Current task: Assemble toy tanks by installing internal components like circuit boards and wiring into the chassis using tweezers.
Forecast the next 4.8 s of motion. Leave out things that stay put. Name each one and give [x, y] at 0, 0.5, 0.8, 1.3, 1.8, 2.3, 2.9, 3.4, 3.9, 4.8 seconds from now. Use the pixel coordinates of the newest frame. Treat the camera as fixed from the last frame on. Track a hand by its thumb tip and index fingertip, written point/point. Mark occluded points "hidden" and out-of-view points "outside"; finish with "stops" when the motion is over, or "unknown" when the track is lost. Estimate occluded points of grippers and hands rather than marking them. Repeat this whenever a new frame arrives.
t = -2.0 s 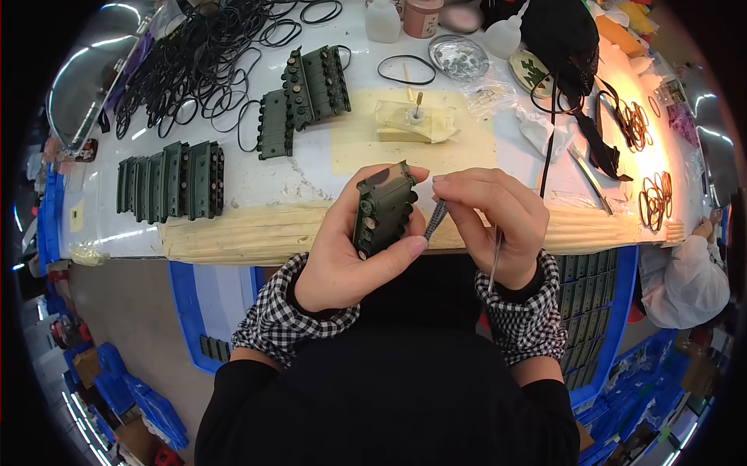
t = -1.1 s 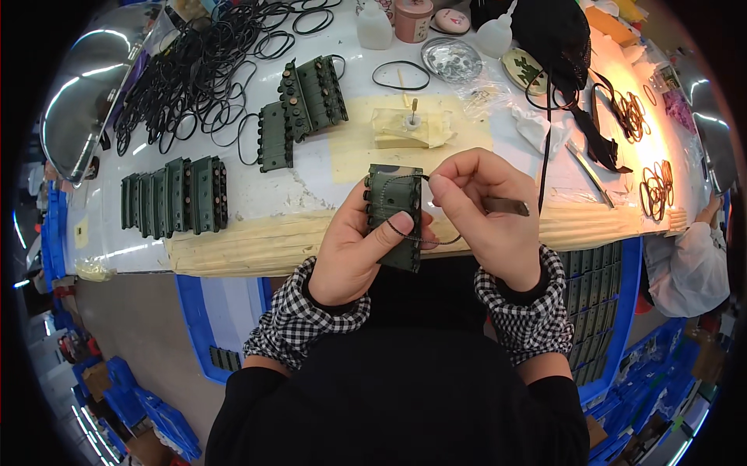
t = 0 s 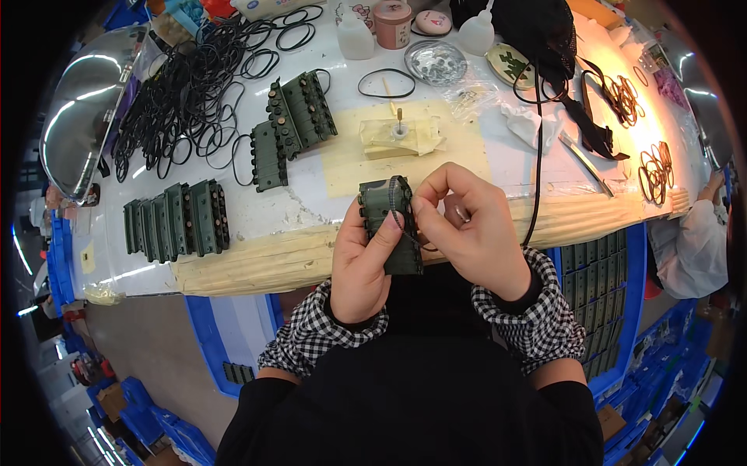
green toy tank chassis: [389, 221] [385, 219] [382, 218] [378, 220] [368, 208] [393, 227] [368, 215] [377, 215] [372, 219] [396, 247]
black rubber tank track: [403, 213] [395, 216] [395, 219] [393, 215] [395, 213] [418, 219] [394, 228] [405, 226] [403, 218] [423, 234]
metal tweezers: [461, 214] [480, 239] [474, 226] [467, 239] [478, 226] [492, 240] [485, 241] [475, 256] [479, 242] [496, 237]
left hand: [388, 214]/[392, 186] [393, 215]/[394, 190] [394, 218]/[395, 190] [371, 207]/[379, 184] [383, 213]/[382, 186] [397, 219]/[397, 200] [381, 222]/[380, 186] [396, 230]/[386, 194] [385, 221]/[378, 200] [394, 230]/[408, 202]
right hand: [417, 210]/[425, 204] [420, 207]/[411, 184] [417, 210]/[408, 189] [412, 219]/[405, 201] [427, 202]/[423, 202] [426, 227]/[434, 233] [430, 219]/[430, 210] [418, 213]/[422, 202] [420, 209]/[423, 213] [435, 236]/[437, 243]

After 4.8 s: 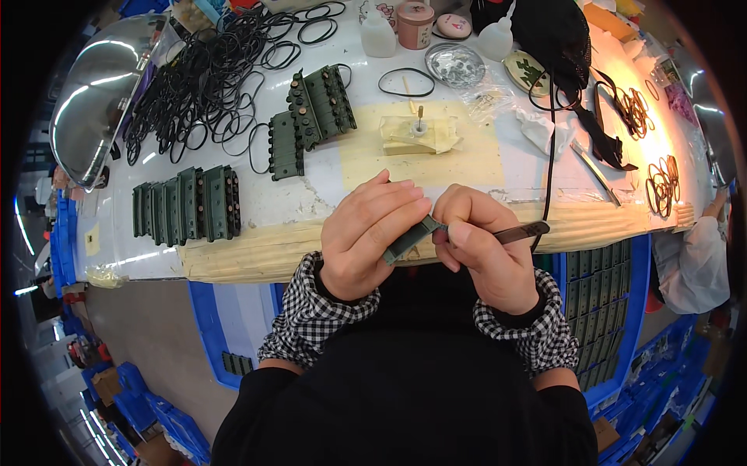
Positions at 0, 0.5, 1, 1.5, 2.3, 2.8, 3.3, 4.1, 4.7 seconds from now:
green toy tank chassis: [410, 240] [377, 207] [384, 208] [389, 210] [395, 214] [374, 207] [384, 210] [391, 216] [391, 218]
black rubber tank track: [438, 228] [408, 219] [411, 219] [417, 221] [426, 211] [407, 216] [399, 217] [406, 223] [398, 224]
metal tweezers: [509, 234] [493, 250] [486, 254] [487, 260] [482, 243] [480, 270] [491, 263] [485, 278] [482, 283]
left hand: [408, 224]/[424, 196] [404, 217]/[413, 183] [408, 226]/[418, 197] [411, 229]/[417, 190] [377, 215]/[414, 180] [401, 218]/[405, 185] [392, 225]/[401, 179] [400, 224]/[410, 181] [394, 226]/[410, 183]
right hand: [450, 230]/[451, 237] [432, 208]/[431, 191] [428, 209]/[435, 199] [433, 205]/[437, 197] [437, 221]/[439, 228] [424, 228]/[424, 219] [429, 214]/[425, 189] [432, 222]/[424, 196] [435, 227]/[420, 198]

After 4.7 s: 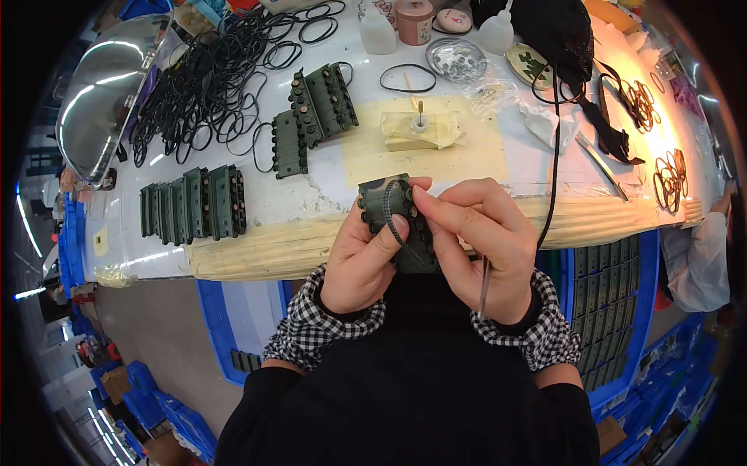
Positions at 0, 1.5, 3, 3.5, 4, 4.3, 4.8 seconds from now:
black rubber tank track: [399, 220] [393, 217] [412, 209] [393, 217] [396, 220] stops
metal tweezers: [484, 280] [463, 290] [454, 278] [473, 285] [475, 282] [482, 273] [489, 269]
left hand: [395, 222]/[411, 179] [386, 216]/[401, 184] [408, 229]/[409, 195] [382, 217]/[395, 178] [388, 231]/[389, 187] [390, 229]/[392, 189] [394, 230]/[402, 189]
right hand: [437, 223]/[420, 194] [428, 234]/[417, 205] [410, 233]/[422, 237] [426, 224]/[419, 196] [424, 229]/[415, 199] [427, 225]/[417, 197] [430, 224]/[416, 202]

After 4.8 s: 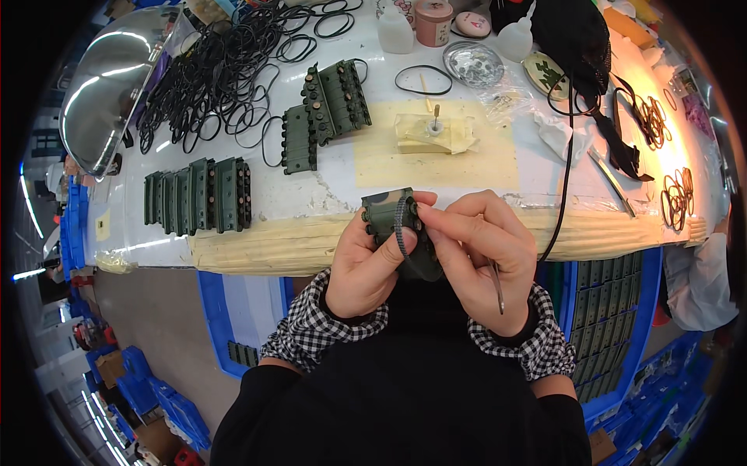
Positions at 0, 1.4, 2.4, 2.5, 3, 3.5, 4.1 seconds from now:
green toy tank chassis: [396, 224] [386, 228] [379, 226] [380, 224] [387, 219] [390, 213] [389, 204]
black rubber tank track: [406, 228] [403, 232] [385, 228] [384, 225] [394, 219] [401, 213] [397, 203]
metal tweezers: [496, 281] [420, 317] [470, 330] [472, 325] [468, 307] [478, 314] [484, 304]
left hand: [403, 235]/[413, 194] [380, 220]/[408, 208] [342, 184]/[372, 187] [345, 182]/[374, 188] [361, 171]/[386, 179] [363, 160]/[387, 168] [355, 149]/[380, 154]
right hand: [439, 232]/[427, 209] [399, 258]/[417, 265] [425, 277]/[418, 266] [426, 278]/[420, 266] [433, 273]/[434, 260] [438, 270]/[436, 258] [435, 251]/[437, 243]

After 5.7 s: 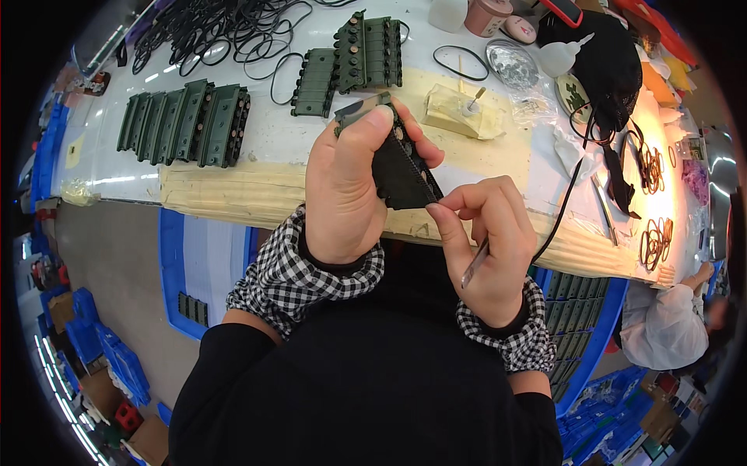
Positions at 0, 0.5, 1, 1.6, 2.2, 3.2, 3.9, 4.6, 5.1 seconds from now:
green toy tank chassis: [397, 158] [399, 166] [395, 164] [393, 163] [399, 170] [408, 177] [406, 180] [383, 166] [384, 177]
black rubber tank track: [412, 156] [409, 163] [404, 165] [404, 163] [408, 165] [412, 178] [413, 176] [393, 168] [393, 183]
metal tweezers: [476, 261] [477, 281] [495, 266] [457, 292] [458, 299] [498, 291] [484, 300] [540, 302] [517, 251]
left hand: [376, 103]/[402, 118] [372, 103]/[395, 112] [360, 100]/[392, 110] [366, 100]/[401, 113] [372, 112]/[390, 115] [366, 122]/[395, 130] [363, 120]/[389, 125] [303, 133]/[364, 111] [306, 164]/[359, 134]
right hand: [434, 212]/[451, 203] [428, 222]/[442, 211] [441, 221]/[448, 206] [441, 216]/[442, 202] [439, 223]/[451, 204] [443, 240]/[453, 211] [450, 229]/[466, 211] [525, 259]/[489, 203] [488, 250]/[486, 219]

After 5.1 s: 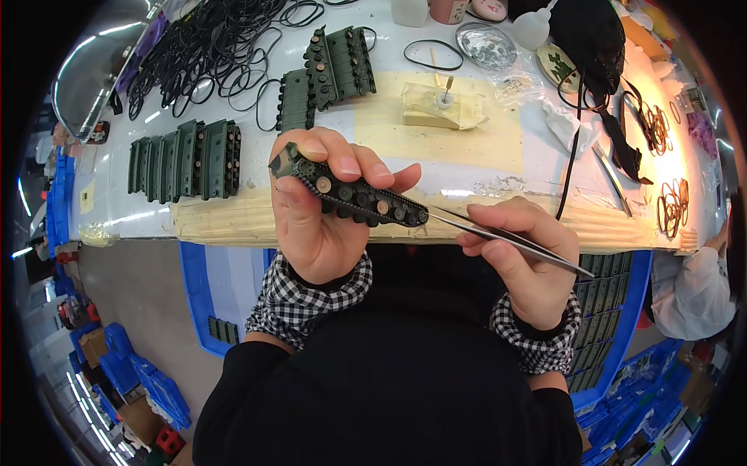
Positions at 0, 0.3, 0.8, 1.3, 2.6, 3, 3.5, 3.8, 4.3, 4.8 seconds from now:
green toy tank chassis: [349, 190] [347, 191] [343, 191] [338, 201] [360, 179] [358, 174] [364, 171] [380, 172] [393, 176] [371, 174]
black rubber tank track: [360, 195] [358, 196] [354, 196] [352, 207] [364, 178] [363, 170] [369, 165] [387, 156] [407, 161] [382, 171]
metal tweezers: [509, 240] [512, 229] [510, 227] [507, 225] [559, 220] [470, 251] [492, 286] [468, 282] [504, 273] [523, 230]
left hand: [276, 192]/[318, 154] [271, 194]/[314, 157] [258, 192]/[307, 152] [279, 215]/[322, 173] [293, 140]/[324, 123] [293, 137]/[322, 118] [307, 131]/[333, 112] [326, 132]/[365, 116] [373, 162]/[412, 164] [399, 212]/[399, 170]
right hand: [477, 244]/[473, 211] [494, 217]/[471, 203] [490, 212]/[466, 202] [478, 211]/[459, 200] [532, 212]/[519, 202] [421, 249]/[433, 238] [458, 257]/[460, 172] [423, 204]/[438, 180] [440, 212]/[454, 191] [452, 204]/[448, 189]

